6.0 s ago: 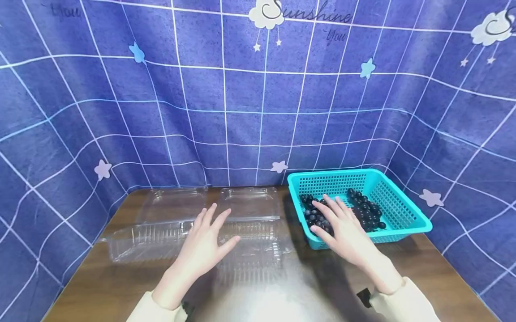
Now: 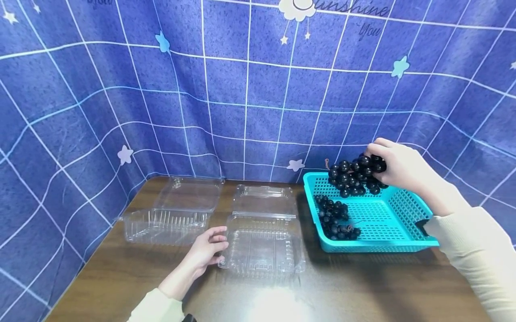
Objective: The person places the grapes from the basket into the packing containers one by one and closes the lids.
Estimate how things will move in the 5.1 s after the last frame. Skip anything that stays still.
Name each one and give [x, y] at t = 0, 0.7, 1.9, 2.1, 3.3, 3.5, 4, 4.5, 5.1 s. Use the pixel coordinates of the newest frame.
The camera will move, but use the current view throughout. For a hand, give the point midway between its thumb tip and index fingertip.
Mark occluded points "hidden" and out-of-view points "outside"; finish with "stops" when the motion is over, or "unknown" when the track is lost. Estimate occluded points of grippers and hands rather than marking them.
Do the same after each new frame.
large bunch of black grapes: [356, 175] [333, 181] [293, 206] [286, 211] [260, 234] [261, 234] [264, 240] stops
right hand: [367, 166] [345, 169] [309, 198] [301, 203] [271, 223] [273, 225] [278, 235] [276, 243] [272, 243]

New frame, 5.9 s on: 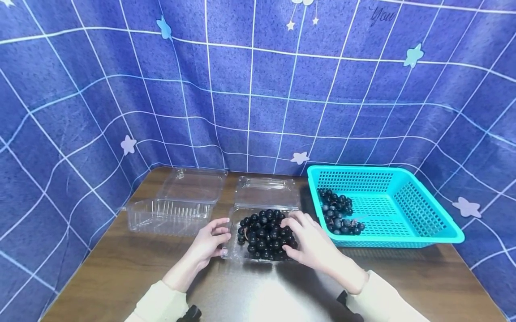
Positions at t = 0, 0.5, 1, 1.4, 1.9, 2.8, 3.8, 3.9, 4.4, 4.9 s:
left hand: [225, 227] [224, 227] [224, 228] [224, 228] [225, 227] [224, 228] [224, 225] [223, 223] [229, 208] [236, 181]
right hand: [277, 235] [298, 230] [311, 245] [310, 258] [306, 254] [297, 247] stops

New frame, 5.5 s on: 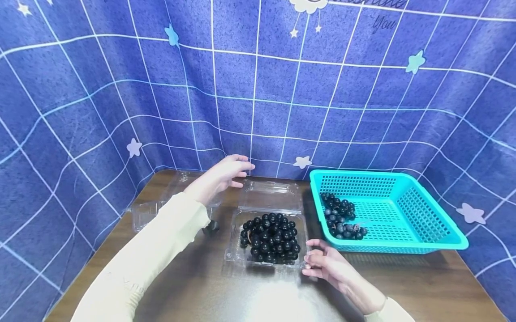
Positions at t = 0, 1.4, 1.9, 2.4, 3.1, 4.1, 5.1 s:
left hand: [245, 164] [240, 183] [239, 191] [236, 196] [236, 190] [236, 180] [237, 165]

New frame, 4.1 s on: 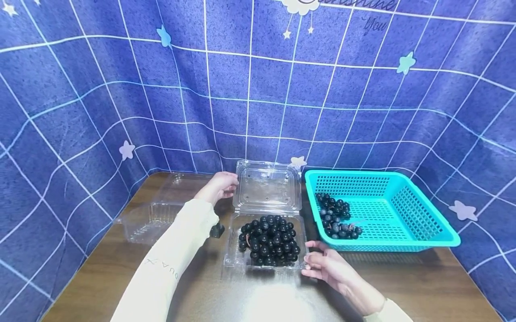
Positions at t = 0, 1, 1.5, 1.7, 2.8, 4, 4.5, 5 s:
clear plastic clamshell container: [268, 220] [267, 218] [268, 219] [268, 219] [269, 222] [268, 232] stops
left hand: [232, 181] [232, 167] [232, 164] [233, 166] [232, 178] [227, 213] [226, 230] [224, 243]
right hand: [300, 253] [299, 252] [301, 250] [301, 250] [299, 253] [300, 250] [302, 246] [305, 241]

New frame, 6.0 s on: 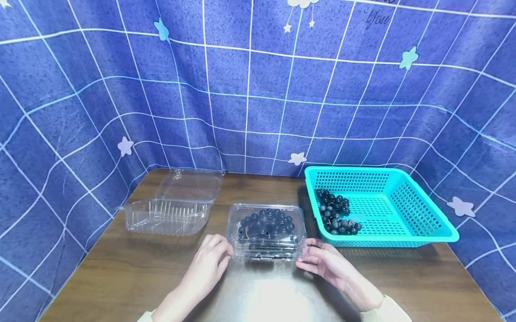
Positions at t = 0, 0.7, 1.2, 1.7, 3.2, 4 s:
left hand: [225, 257] [225, 255] [220, 242] [223, 251] [224, 250] [225, 242]
right hand: [299, 247] [298, 249] [298, 249] [297, 255] [297, 255] [309, 254]

